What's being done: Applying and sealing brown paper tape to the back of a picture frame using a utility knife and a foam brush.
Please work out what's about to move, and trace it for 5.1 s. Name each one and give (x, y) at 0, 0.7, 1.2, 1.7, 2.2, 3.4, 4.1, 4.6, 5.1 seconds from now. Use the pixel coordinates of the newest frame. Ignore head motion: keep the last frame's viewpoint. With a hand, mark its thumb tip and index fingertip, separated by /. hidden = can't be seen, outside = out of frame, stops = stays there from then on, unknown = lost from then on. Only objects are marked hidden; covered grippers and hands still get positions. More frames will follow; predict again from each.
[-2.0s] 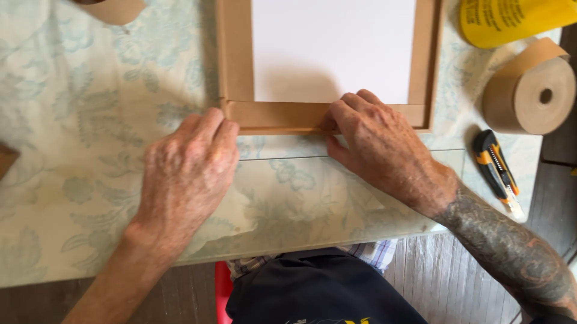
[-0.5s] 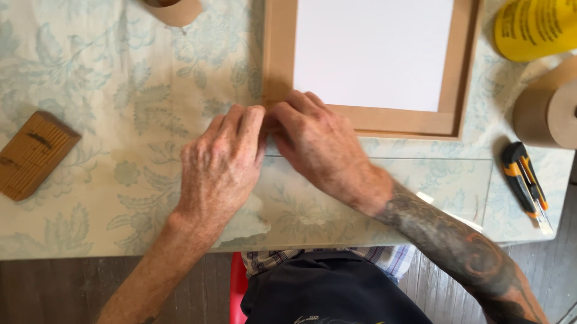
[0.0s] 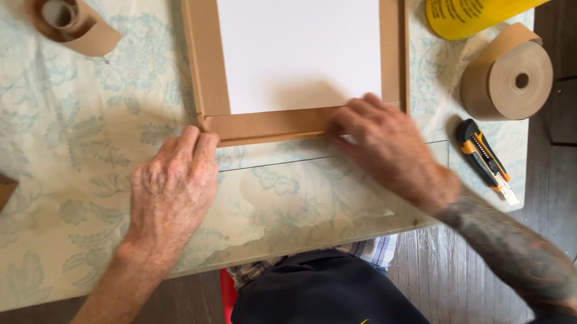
wooden block: (5, 191) (5, 191) (5, 191) (5, 191) (5, 191) (307, 158) (304, 115) (259, 118) (285, 79)
small loose roll of brown paper tape: (67, 20) (67, 20) (67, 20) (67, 20) (66, 18) (71, 35) stops
left hand: (188, 143)/(203, 151) (202, 144)/(206, 144) (263, 142)/(257, 138) (157, 97)/(96, 58) (111, 42)/(29, 9) (287, 191)/(281, 193) (287, 187)/(235, 147) (289, 188)/(235, 146) (292, 188)/(236, 145)
right hand: (329, 137)/(334, 131) (381, 138)/(392, 126) (281, 139)/(287, 133) (370, 142)/(374, 116) (263, 114)/(269, 102) (331, 187)/(319, 166) (320, 140)/(302, 120) (259, 143)/(236, 125) (283, 124)/(254, 101)

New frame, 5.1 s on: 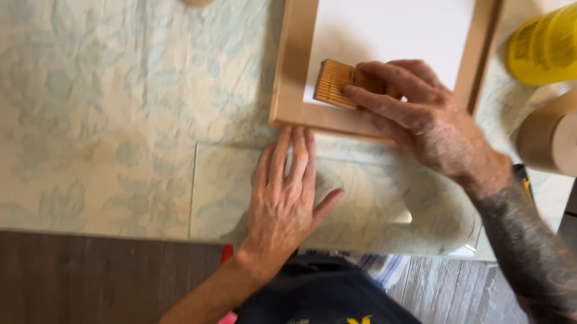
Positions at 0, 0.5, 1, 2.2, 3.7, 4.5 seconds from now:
wooden block: (353, 87) (310, 113) (315, 121) (504, 112) (354, 125) (289, 115)
right hand: (355, 129)/(338, 100) (319, 136)/(295, 113) (345, 143)/(325, 120) (515, 143)/(511, 125) (374, 155)/(351, 130) (312, 137)/(275, 116)

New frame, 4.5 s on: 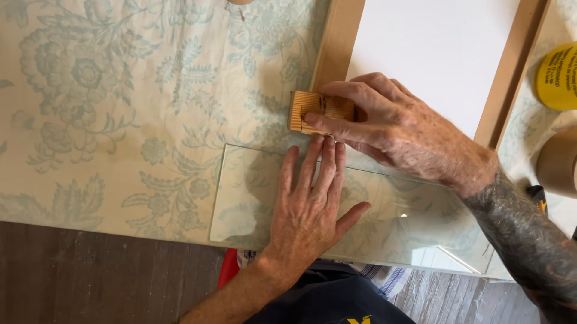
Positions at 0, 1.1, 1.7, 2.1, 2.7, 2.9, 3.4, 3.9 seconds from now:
wooden block: (326, 114) (323, 134) (349, 155) (558, 187) (488, 155) (462, 170) (354, 139) (397, 131)
left hand: (374, 203)/(340, 143) (315, 206)/(307, 197) (396, 255)/(382, 230) (415, 220)/(415, 191) (431, 213)/(424, 177) (400, 200)/(384, 161) (385, 217)/(373, 196) (342, 169)/(317, 135)
right hand: (349, 139)/(319, 115) (356, 166)/(328, 139) (378, 181)/(370, 160) (545, 218)/(547, 191) (511, 179)/(504, 143) (484, 195)/(467, 162) (387, 170)/(367, 136) (413, 161)/(401, 130)

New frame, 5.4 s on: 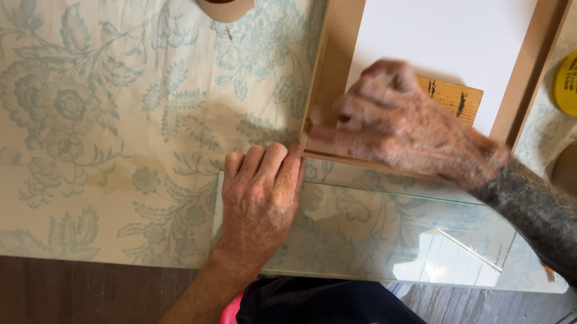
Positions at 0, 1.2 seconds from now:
left hand: (301, 150)/(298, 147) (475, 217)/(503, 179)
right hand: (337, 130)/(313, 127) (552, 255)/(559, 239)

